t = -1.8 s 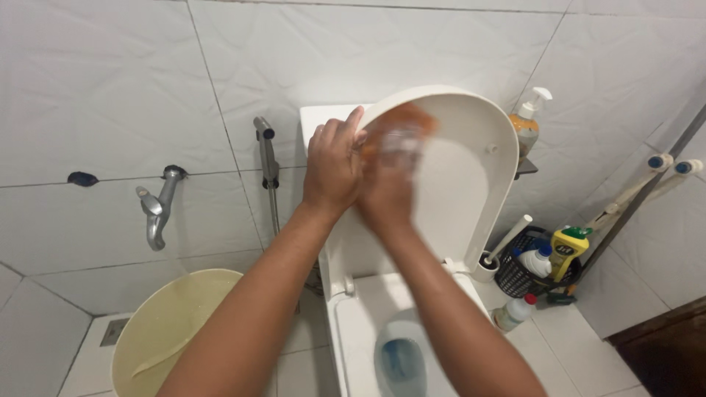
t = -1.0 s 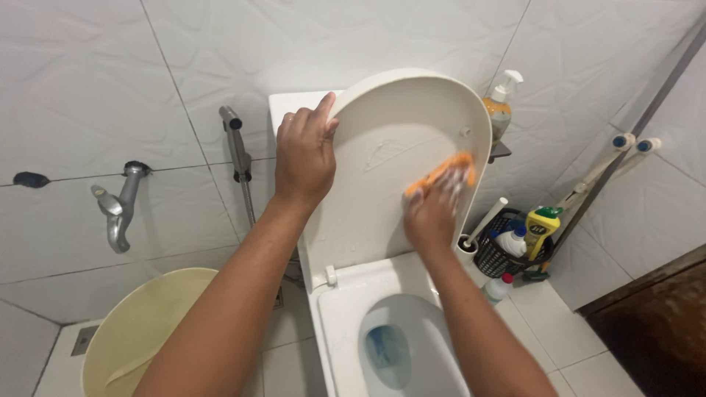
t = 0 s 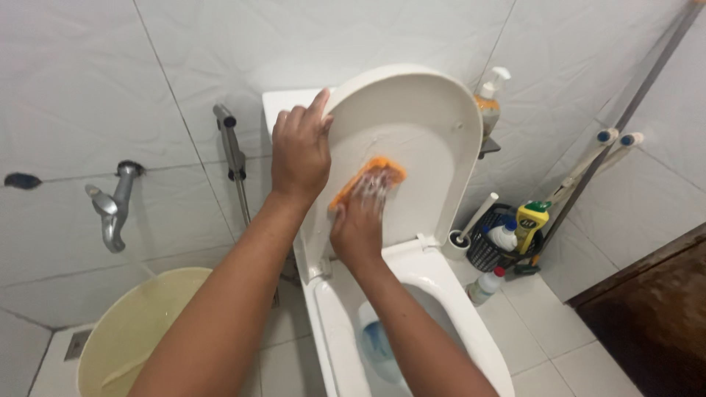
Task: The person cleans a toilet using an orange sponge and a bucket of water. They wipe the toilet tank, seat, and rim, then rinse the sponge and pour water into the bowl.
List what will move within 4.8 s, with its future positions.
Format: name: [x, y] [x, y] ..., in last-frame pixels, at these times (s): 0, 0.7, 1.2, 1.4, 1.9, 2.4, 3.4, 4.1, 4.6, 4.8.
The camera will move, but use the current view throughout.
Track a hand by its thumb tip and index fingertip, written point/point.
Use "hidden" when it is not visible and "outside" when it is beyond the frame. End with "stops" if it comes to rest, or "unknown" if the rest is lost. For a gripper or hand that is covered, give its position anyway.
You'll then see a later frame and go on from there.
orange sponge: [367, 181] [431, 170] [431, 124] [440, 124] [392, 65] [383, 75] [374, 80] [403, 82] [401, 74] [411, 83]
left hand: [330, 115]/[325, 89] [327, 117]/[320, 94] [326, 118]/[319, 95] [322, 117]/[318, 94] [318, 123]/[315, 98] [315, 126]/[313, 100] [317, 130]/[313, 110] [316, 131]/[309, 111] stops
right hand: [345, 207]/[373, 178] [441, 169]/[445, 163] [443, 127]/[451, 107] [455, 125]/[449, 121] [406, 81]/[394, 65] [389, 88]/[384, 84] [375, 91]/[385, 102] [417, 76]/[416, 88] [400, 83]/[406, 86] [417, 86]/[417, 104]

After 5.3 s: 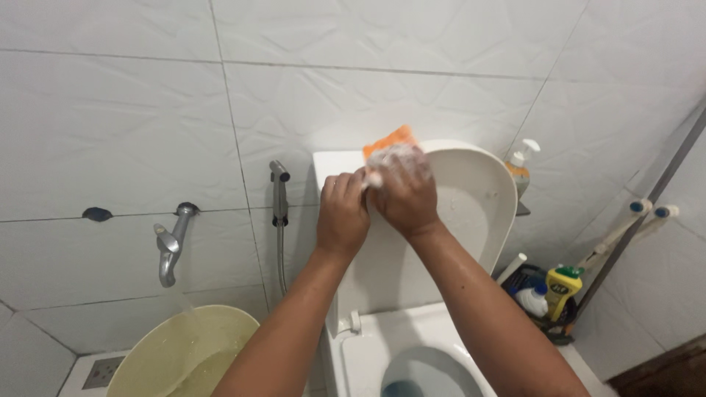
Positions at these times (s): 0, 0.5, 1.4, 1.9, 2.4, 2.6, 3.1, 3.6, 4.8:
orange sponge: [389, 147] [464, 297] [465, 291] [468, 297] [357, 293] [328, 290] [338, 278] [337, 301] [455, 312]
left hand: [364, 190]/[364, 171] [364, 183]/[364, 168] [363, 188]/[366, 171] [351, 217]/[342, 183] [330, 325]/[322, 308] [332, 318]/[318, 294] [345, 297]/[342, 293] [342, 310]/[334, 316] [375, 388]/[368, 354]
right hand: [378, 170]/[379, 161] [462, 294]/[482, 284] [465, 293]/[478, 287] [466, 303]/[482, 296] [360, 302]/[365, 294] [327, 311]/[331, 293] [336, 296]/[338, 291] [334, 322]/[340, 311] [439, 336]/[444, 317]

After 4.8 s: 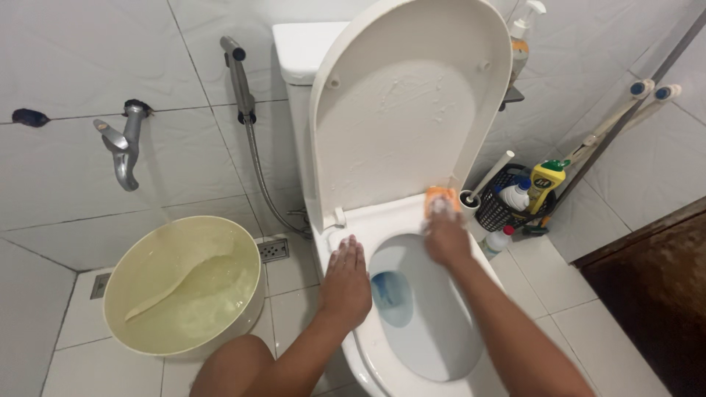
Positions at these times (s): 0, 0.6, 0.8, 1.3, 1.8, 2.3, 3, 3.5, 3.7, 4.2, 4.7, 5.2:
orange sponge: [442, 201] [447, 208] [450, 204] [334, 233] [338, 235] [337, 227] [361, 274] [484, 347] [488, 318] [458, 233] [473, 267] [472, 258]
left hand: [365, 271]/[357, 243] [363, 274]/[354, 244] [363, 271]/[356, 245] [348, 286]/[349, 275] [331, 260]/[328, 252] [337, 258]/[336, 241] [357, 245]/[351, 236] [353, 260]/[340, 233] [354, 260]/[341, 232] [353, 262]/[341, 234] [353, 259]/[340, 231] [386, 305]/[377, 293]
right hand: [427, 224]/[432, 207] [442, 228]/[444, 212] [439, 224]/[444, 203] [354, 262]/[332, 242] [335, 268]/[337, 233] [329, 275]/[330, 238] [343, 305]/[352, 268] [488, 378]/[491, 344] [484, 342]/[491, 304] [455, 259]/[459, 227] [471, 295]/[474, 259] [469, 287]/[471, 249]

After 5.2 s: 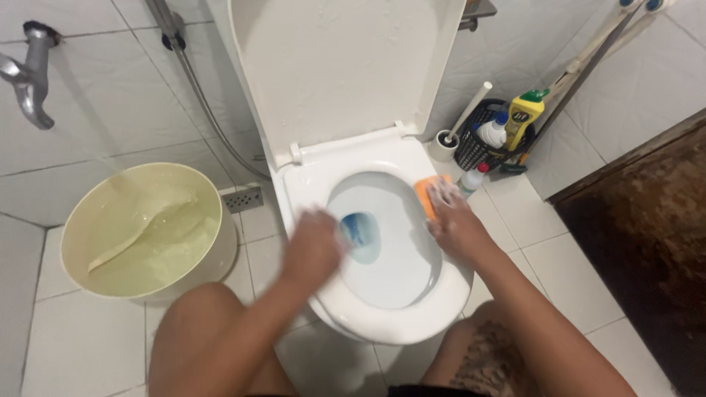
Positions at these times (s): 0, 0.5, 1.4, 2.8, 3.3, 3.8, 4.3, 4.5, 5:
orange sponge: [434, 194] [468, 233] [495, 86] [447, 22] [441, 30] [470, 24] outside [464, 30] [421, 156]
white toilet seat: [382, 239] [390, 247] [401, 73] [357, 28] [351, 25] [352, 13] [355, 22] [356, 27] [358, 8]
left hand: [343, 239]/[335, 229] [415, 358]/[402, 331] [377, 6]/[353, 1] outside [240, 3]/[239, 7] [244, 37]/[244, 40] [255, 53]/[251, 58] [260, 64]/[253, 69] [275, 103]/[267, 110]
right hand: [431, 222]/[433, 185] [466, 249]/[472, 219] [512, 57]/[503, 49] outside [451, 6]/[452, 2] [479, 4]/[469, 1] outside [480, 16]/[475, 32] [424, 154]/[429, 147]

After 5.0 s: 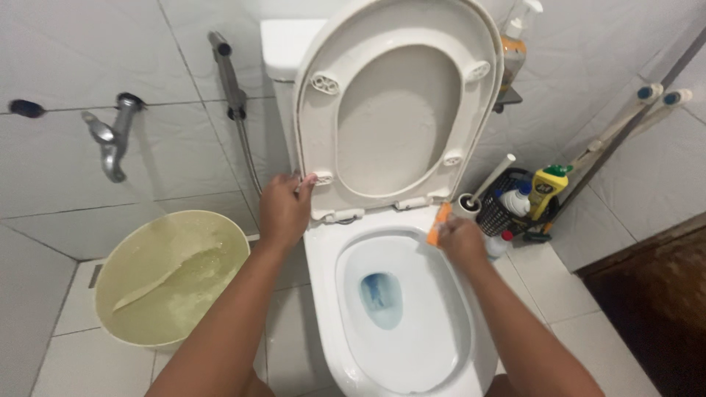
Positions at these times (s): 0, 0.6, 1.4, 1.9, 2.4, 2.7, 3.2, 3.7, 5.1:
orange sponge: [440, 224] [433, 232] [449, 255] [476, 356] [443, 232] [370, 233] [326, 259] [316, 248] outside
white toilet seat: [397, 116] [391, 129] stops
left hand: [313, 178]/[305, 182] [310, 206]/[302, 205] [322, 239]/[310, 236] [327, 251]/[318, 245] [313, 273]/[306, 269] [312, 277]/[305, 272] [301, 275]/[297, 270] [299, 276]/[298, 268] [370, 356]/[377, 348]
right hand: [443, 222]/[448, 215] [433, 247]/[432, 225] [452, 262]/[457, 243] [481, 354]/[485, 344] [449, 230]/[452, 229] [374, 233]/[377, 216] [331, 268]/[333, 257] [307, 290]/[309, 261] outside

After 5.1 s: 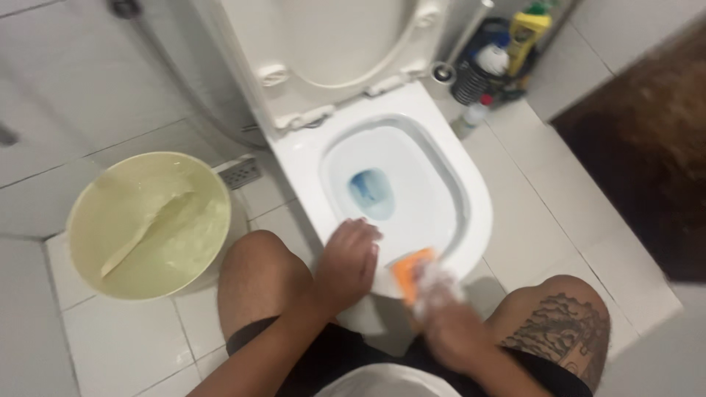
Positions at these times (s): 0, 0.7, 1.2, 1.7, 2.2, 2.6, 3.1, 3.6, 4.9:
orange sponge: [415, 276] [457, 147] [436, 128] [324, 134] [274, 160] [271, 151] [260, 136] [273, 148] hidden
left hand: [372, 245]/[377, 237] [443, 296]/[443, 259] [402, 250]/[387, 214] [343, 216]/[316, 196] [297, 172]/[282, 160] [271, 164]/[273, 161] [270, 148]/[275, 148] [278, 141]/[275, 147] unknown
right hand: [426, 309]/[421, 293] [464, 170]/[469, 144] [447, 151]/[448, 128] [360, 152]/[344, 132] [305, 160]/[294, 156] [302, 164]/[290, 144] [301, 163]/[282, 144] [292, 193]/[289, 168] unknown

